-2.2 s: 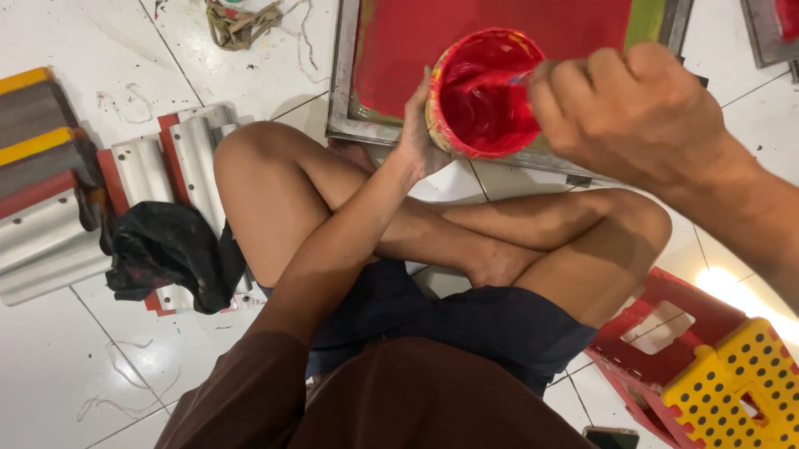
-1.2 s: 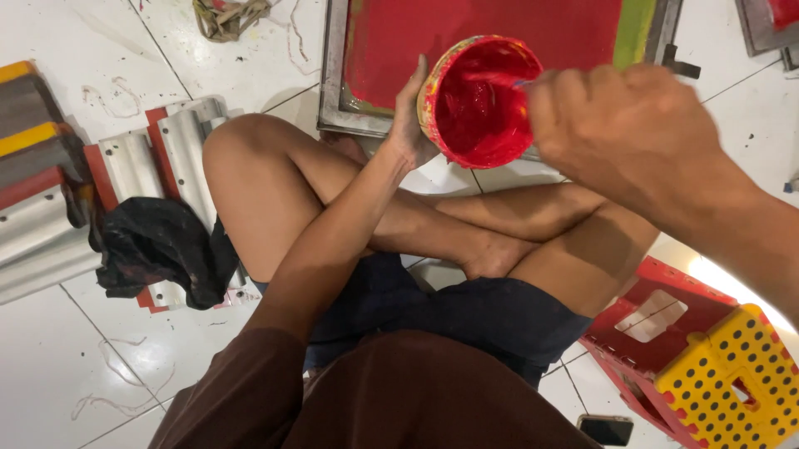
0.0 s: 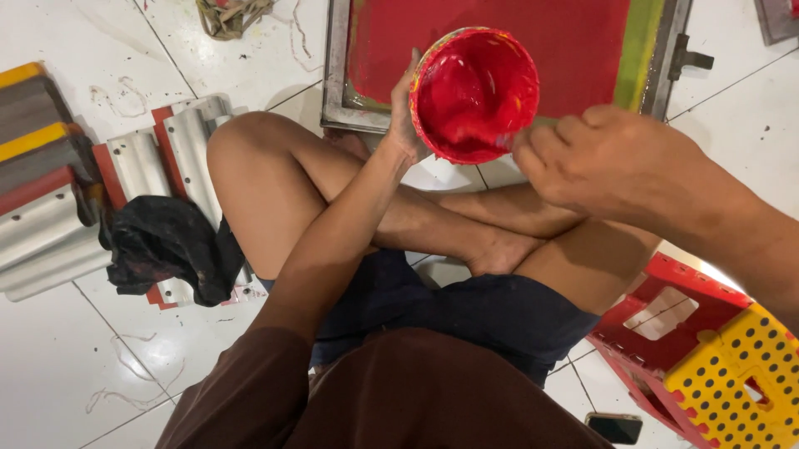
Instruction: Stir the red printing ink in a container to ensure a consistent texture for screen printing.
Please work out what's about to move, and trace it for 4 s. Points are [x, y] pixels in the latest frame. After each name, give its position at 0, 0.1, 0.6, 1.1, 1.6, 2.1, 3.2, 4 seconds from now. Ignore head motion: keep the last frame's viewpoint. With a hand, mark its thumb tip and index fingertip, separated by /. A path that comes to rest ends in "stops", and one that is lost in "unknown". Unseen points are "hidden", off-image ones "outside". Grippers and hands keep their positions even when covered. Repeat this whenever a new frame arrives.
paint-stained tub of red ink: [474, 96] [482, 101] [485, 112] [479, 111] [484, 113] [480, 109] [479, 110] [492, 112]
ink-coated spatula with pink handle: [502, 141] [518, 139] [530, 135] [540, 109] [540, 104] [532, 142] [514, 158] [552, 120]
left hand: [415, 50]/[465, 54] [418, 51]/[476, 60] [425, 53]/[465, 74] [421, 54]/[461, 83] [424, 54]/[469, 61] [414, 55]/[462, 56] [416, 55]/[463, 64] [433, 56]/[473, 73]
right hand: [547, 135]/[561, 156] [568, 190]/[562, 145] [625, 136]/[605, 137] [642, 101]/[646, 146] [609, 124]/[615, 171] [562, 143]/[592, 155] [569, 164]/[568, 175] [605, 92]/[614, 107]

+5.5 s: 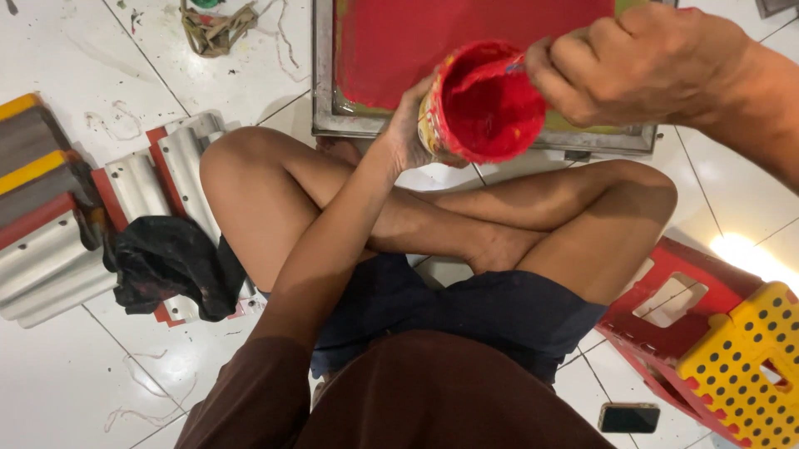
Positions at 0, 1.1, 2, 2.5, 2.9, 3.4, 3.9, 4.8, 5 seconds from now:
paint-stained tub of red ink: [483, 102] [460, 92] [454, 103] [456, 99] [457, 102] [464, 107] [475, 119] [473, 114] [466, 99]
ink-coated spatula with pink handle: [509, 67] [509, 113] [509, 138] [503, 139] [497, 142] [503, 155] [531, 138] [539, 92] [525, 130]
left hand: [440, 74]/[473, 107] [389, 49]/[447, 53] [378, 53]/[435, 39] [391, 54]/[438, 65] [396, 53]/[451, 64] [398, 54]/[456, 64] [411, 55]/[461, 75] [411, 52]/[459, 64] [389, 53]/[443, 52]
right hand: [562, 35]/[580, 55] [586, 118]/[575, 128] [541, 144]/[531, 157] [567, 165]/[542, 152] [554, 144]/[539, 159] [565, 197]/[533, 158] [631, 180]/[612, 142] [612, 121]/[601, 124] [601, 166]/[586, 157]

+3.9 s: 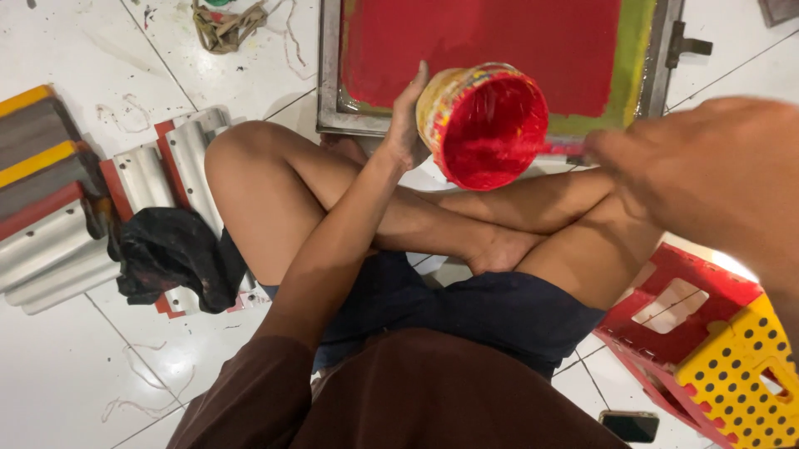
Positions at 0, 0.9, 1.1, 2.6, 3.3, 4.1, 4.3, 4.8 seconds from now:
paint-stained tub of red ink: [483, 126] [482, 121] [475, 106] [465, 109] [482, 127] [476, 111] stops
ink-coated spatula with pink handle: [539, 146] [548, 101] [533, 138] [494, 164] [543, 109] [544, 127] [503, 134] [538, 132]
left hand: [422, 62]/[470, 82] [422, 58]/[469, 71] [400, 59]/[454, 59] [410, 62]/[460, 70] [429, 66]/[473, 83] [419, 58]/[462, 80] [416, 60]/[463, 85] [425, 59]/[465, 94]
right hand: [639, 190]/[620, 152] [621, 132]/[610, 135] [609, 176]/[594, 166] [549, 201]/[521, 189] [662, 139]/[597, 103] [596, 120]/[611, 127] [522, 128]/[550, 153] [578, 139]/[592, 146]

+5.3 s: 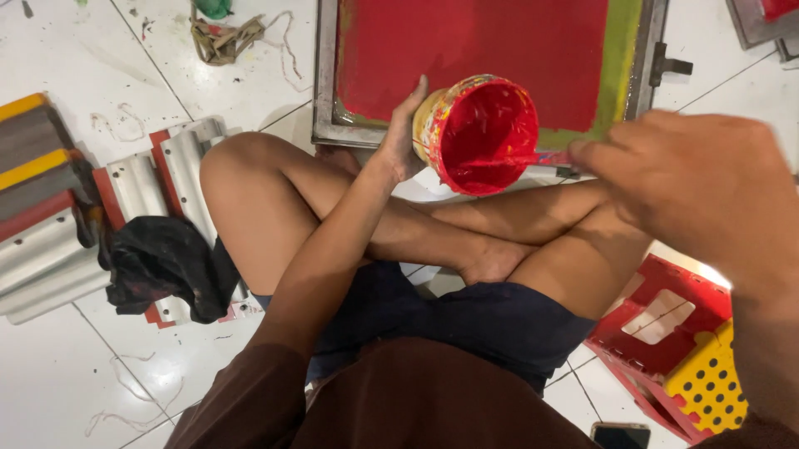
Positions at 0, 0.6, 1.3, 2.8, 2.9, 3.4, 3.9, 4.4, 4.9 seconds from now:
paint-stained tub of red ink: [477, 135] [471, 128] [465, 120] [485, 126] [485, 122] [486, 132] [490, 140] [499, 144] [496, 126]
ink-coated spatula with pink handle: [531, 158] [549, 152] [541, 138] [541, 125] [546, 132] [498, 151] [509, 137] [536, 129] [566, 128]
left hand: [425, 76]/[461, 100] [401, 79]/[447, 72] [399, 78]/[453, 80] [421, 87]/[464, 97] [422, 85]/[466, 93] [427, 94]/[469, 95] [438, 90]/[474, 104] [455, 95]/[492, 117] [438, 90]/[473, 105]
right hand: [631, 163]/[590, 155] [594, 165]/[597, 155] [602, 117]/[585, 123] [668, 76]/[612, 131] [711, 112]/[620, 154] [640, 172]/[562, 194] [611, 187]/[543, 193] [593, 166]/[554, 178] [610, 90]/[653, 79]

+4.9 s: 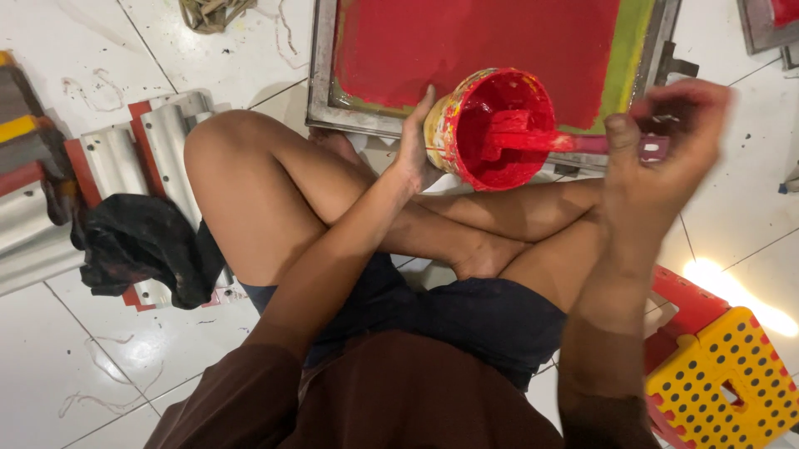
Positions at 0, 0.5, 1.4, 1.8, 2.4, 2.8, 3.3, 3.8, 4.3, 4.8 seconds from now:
paint-stained tub of red ink: [491, 128] [492, 127] [486, 121] [486, 125] [482, 129] [492, 131] [495, 140] [495, 131] [493, 144] [498, 146]
ink-coated spatula with pink handle: [564, 142] [563, 156] [549, 156] [549, 142] [548, 167] [535, 184] [528, 188] [532, 189] [542, 188] [564, 165]
left hand: [433, 86]/[469, 105] [436, 82]/[480, 99] [432, 85]/[467, 97] [418, 83]/[458, 80] [420, 78]/[471, 90] [435, 82]/[477, 94] [451, 84]/[491, 106] [443, 82]/[485, 99] [447, 84]/[469, 113] [448, 85]/[486, 97]
right hand: [613, 106]/[658, 99] [640, 176]/[636, 178] [649, 158]/[631, 167] [604, 163]/[617, 189] [581, 169]/[588, 220] [595, 205]/[600, 219] [568, 209]/[586, 197] [578, 205]/[618, 217] [585, 207]/[652, 231] [600, 171]/[683, 206]

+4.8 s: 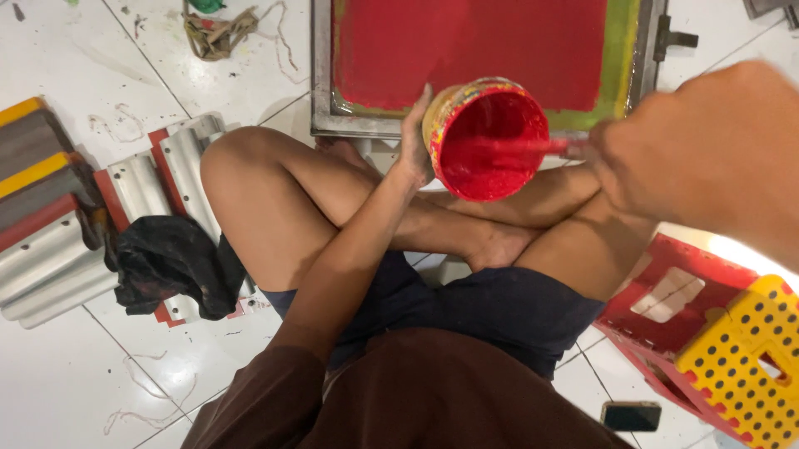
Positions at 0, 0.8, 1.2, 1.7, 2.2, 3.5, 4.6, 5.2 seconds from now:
paint-stained tub of red ink: [486, 138] [487, 119] [471, 132] [468, 123] [462, 117] [461, 141] [465, 147] [492, 141]
ink-coated spatula with pink handle: [544, 147] [560, 113] [531, 178] [522, 146] [528, 140] [516, 176] [520, 186] [546, 177]
left hand: [430, 85]/[468, 92] [418, 82]/[460, 78] [402, 85]/[451, 74] [407, 86]/[452, 86] [419, 91]/[467, 94] [399, 99]/[453, 102] [409, 106]/[458, 113] [432, 104]/[473, 111]
right hand: [579, 148]/[666, 174] [584, 124]/[636, 156] [556, 182]/[586, 222] [577, 183]/[590, 175] [541, 206]/[555, 116] [778, 180]/[749, 165] outside [642, 211]/[637, 161]

